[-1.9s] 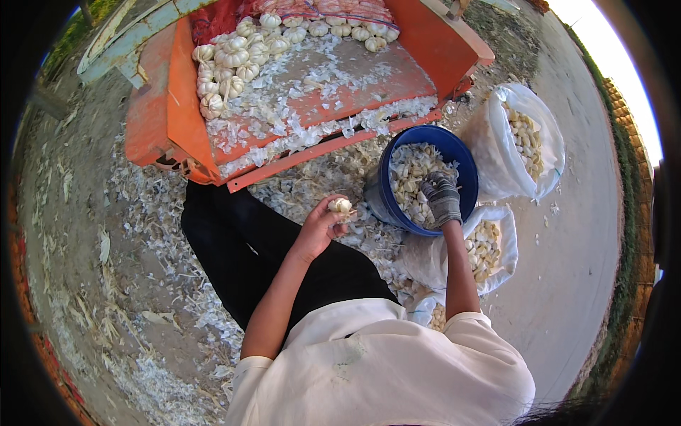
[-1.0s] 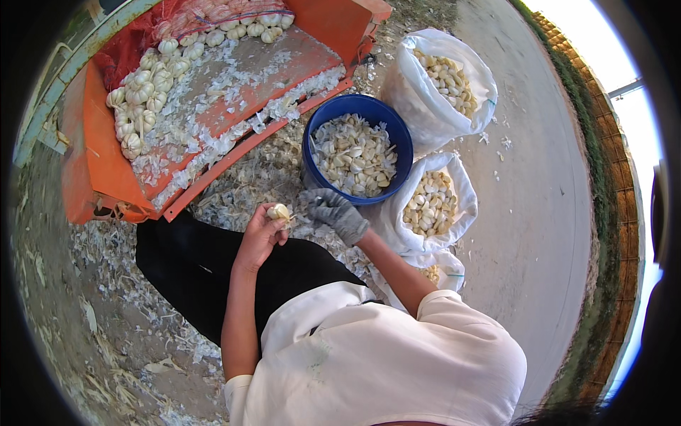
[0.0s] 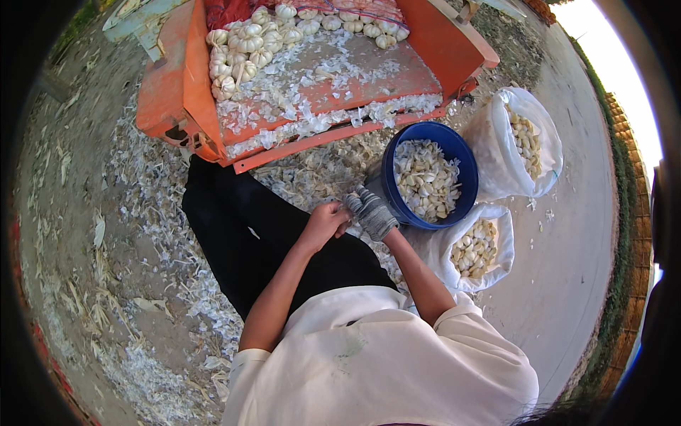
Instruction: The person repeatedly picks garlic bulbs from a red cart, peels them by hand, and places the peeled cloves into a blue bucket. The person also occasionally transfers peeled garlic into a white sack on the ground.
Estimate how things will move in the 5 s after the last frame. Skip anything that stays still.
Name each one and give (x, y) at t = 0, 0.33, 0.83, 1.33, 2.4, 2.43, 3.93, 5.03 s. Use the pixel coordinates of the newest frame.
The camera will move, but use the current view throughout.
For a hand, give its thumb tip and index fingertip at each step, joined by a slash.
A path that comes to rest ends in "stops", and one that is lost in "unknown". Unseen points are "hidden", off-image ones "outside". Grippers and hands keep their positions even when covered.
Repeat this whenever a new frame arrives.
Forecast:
partly split garlic bulb: (347, 211) (345, 203) (332, 204) (367, 197) hidden hidden hidden hidden
white garlic bulb: hidden hidden hidden hidden hidden hidden (321, 191) (338, 196)
left hand: (350, 212)/(347, 221) (347, 210)/(349, 212) (335, 202)/(339, 197) (357, 205)/(354, 186) (237, 39)/(232, 39) (241, 42)/(240, 41) (309, 181)/(314, 184) (325, 187)/(336, 182)
right hand: (348, 204)/(348, 200) (364, 191)/(360, 186) (336, 203)/(331, 201) (389, 190)/(381, 186) (378, 141)/(375, 136) (373, 134)/(370, 128) (329, 193)/(333, 176) (403, 195)/(406, 184)

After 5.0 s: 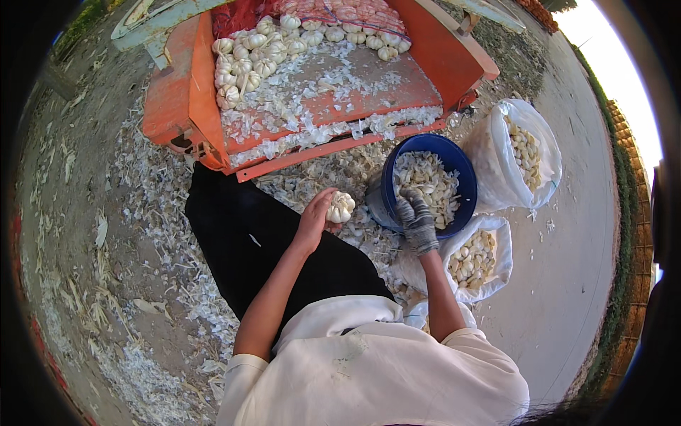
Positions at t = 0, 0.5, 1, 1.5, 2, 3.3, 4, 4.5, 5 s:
white garlic bulb: (339, 207) (286, 208) (191, 292) (196, 301) (195, 293) (197, 272) (194, 283) (190, 294) (214, 307)
left hand: (327, 197)/(337, 193) (272, 201)/(281, 200) (183, 296)/(186, 295) (187, 306)/(193, 300) (194, 301)/(194, 294) (187, 273)/(187, 268) (178, 282)/(180, 279) (189, 290)/(185, 292) (215, 302)/(211, 306)
right hand: (403, 206)/(406, 196) (297, 200)/(294, 192) (193, 285)/(196, 283) (200, 296)/(202, 296) (206, 294)/(211, 292) (203, 270)/(209, 271) (195, 275)/(202, 277) (200, 292)/(208, 290) (227, 303)/(233, 303)

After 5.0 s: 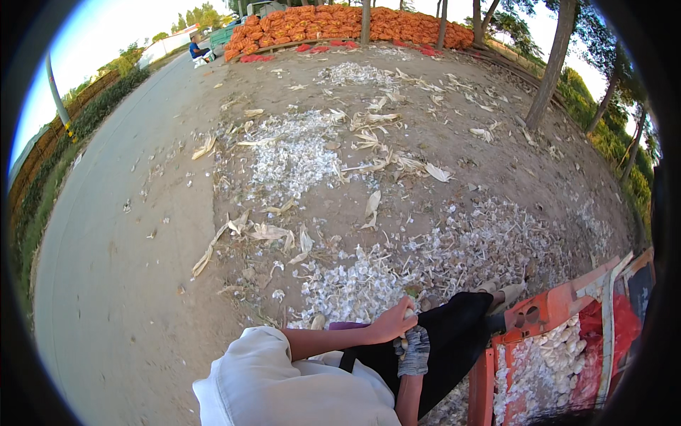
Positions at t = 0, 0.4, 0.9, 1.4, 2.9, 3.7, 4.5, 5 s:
white garlic bulb: (409, 314) (406, 308) (428, 329) (462, 371) outside (473, 356) (471, 376) (467, 378)
left hand: (416, 319)/(410, 311) (411, 311)/(406, 305) (441, 320)/(446, 323) (464, 383)/(479, 377) outside (463, 367)/(483, 355) (456, 386)/(477, 374) (458, 387)/(477, 373)
right hand: (410, 327)/(407, 331) (401, 335)/(402, 328) (466, 350)/(470, 338) (479, 382)/(478, 376) outside (467, 369)/(476, 365) stops

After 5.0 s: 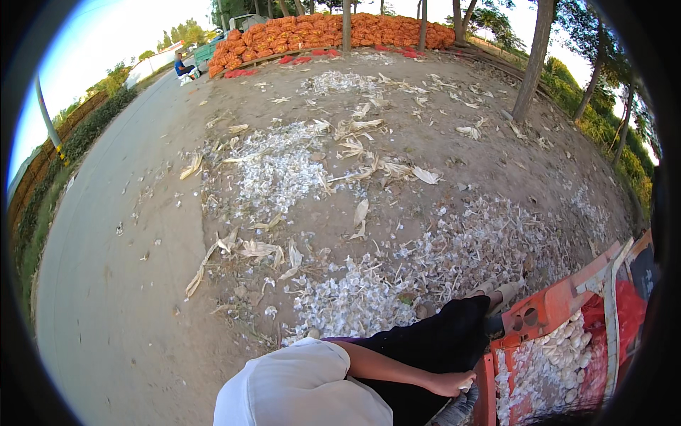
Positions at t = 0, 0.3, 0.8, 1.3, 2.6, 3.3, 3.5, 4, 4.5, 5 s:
white garlic bulb: (466, 384) (466, 386) (462, 390) (464, 395) (452, 421) (450, 416) (452, 414) (449, 420) (439, 419) (449, 417)
left hand: (457, 394)/(476, 378) (457, 394)/(473, 379) (454, 402)/(467, 386) (454, 405)/(471, 390) outside/(454, 425) (444, 424)/(455, 420) (444, 423)/(458, 419) (443, 422)/(437, 422) (442, 421)/(434, 422) (443, 421)/(455, 420)
right hand: (467, 380)/(472, 373) (465, 380)/(470, 373) (464, 383)/(468, 376) (461, 400)/(466, 391) outside (452, 421)/(455, 422) outside (452, 423)/(454, 423) (441, 421)/(451, 417) outside

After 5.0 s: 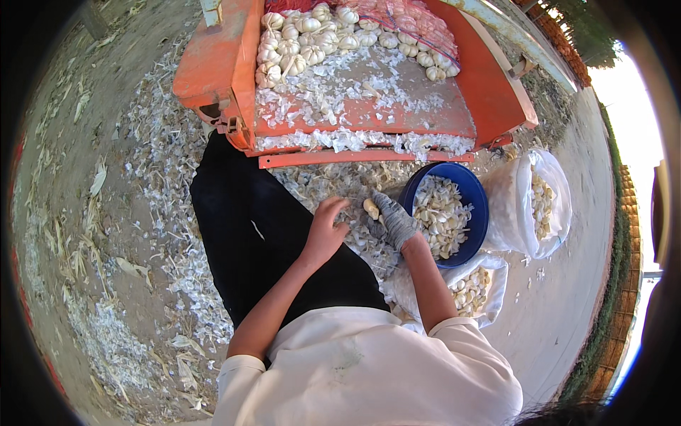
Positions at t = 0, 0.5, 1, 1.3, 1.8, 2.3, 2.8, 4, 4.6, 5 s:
white garlic bulb: (340, 216) (356, 221) (358, 226) hidden hidden hidden hidden hidden hidden hidden
white garlic bulb: (268, 75) (268, 75) (268, 75) (268, 75) (268, 75) (268, 75) (275, 76) (331, 193) (331, 199) (330, 200)
left hand: (345, 224)/(348, 208) (352, 231)/(356, 216) (357, 238)/(359, 226) (426, 247)/(432, 222) (351, 220)/(352, 203) (341, 202)/(344, 191) (318, 191)/(325, 182) (315, 183)/(329, 178) (326, 189)/(322, 189) (333, 196)/(329, 190)
right hand: (372, 199)/(362, 202) (362, 211)/(353, 215) (377, 222)/(368, 226) (452, 220)/(443, 222) (539, 231)/(534, 232) (401, 152)/(400, 145) (273, 85)/(273, 74) (337, 203)/(334, 175) (338, 207)/(341, 189) (326, 210)/(328, 192)

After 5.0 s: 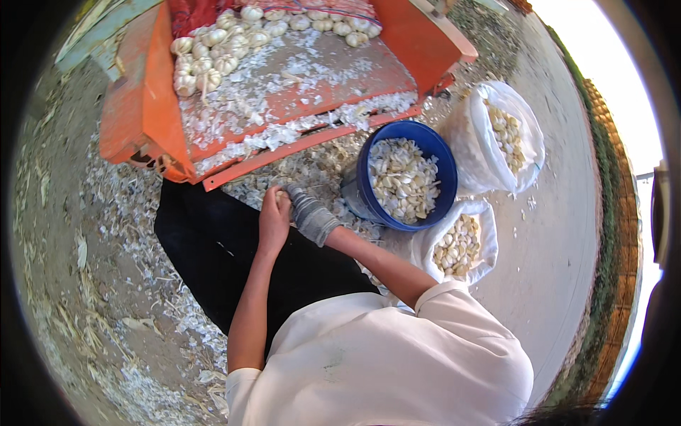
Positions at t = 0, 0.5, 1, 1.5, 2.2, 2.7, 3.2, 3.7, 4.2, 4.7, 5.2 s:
white garlic bulb: (283, 198) (320, 207) (318, 208) (310, 214) (309, 208) (311, 208) (308, 208) (301, 207) (306, 205) (309, 210) (300, 208)
left hand: (285, 194)/(281, 189) (305, 192)/(322, 200) (302, 195)/(315, 197) (304, 200)/(301, 205) (294, 195)/(310, 192) (303, 198)/(312, 194) (310, 202)/(304, 197) (289, 195)/(305, 191) (293, 195)/(305, 192) (306, 202)/(305, 199) (286, 196)/(296, 196)
right hand: (285, 209)/(282, 191) (347, 208)/(346, 198) (460, 219)/(458, 212) (316, 204)/(314, 200) (449, 153)/(450, 144) (320, 209)/(316, 199) (320, 207)/(316, 203) (337, 199)/(330, 193) (397, 168)/(400, 160) (320, 211)/(313, 201) (323, 210)/(321, 205)

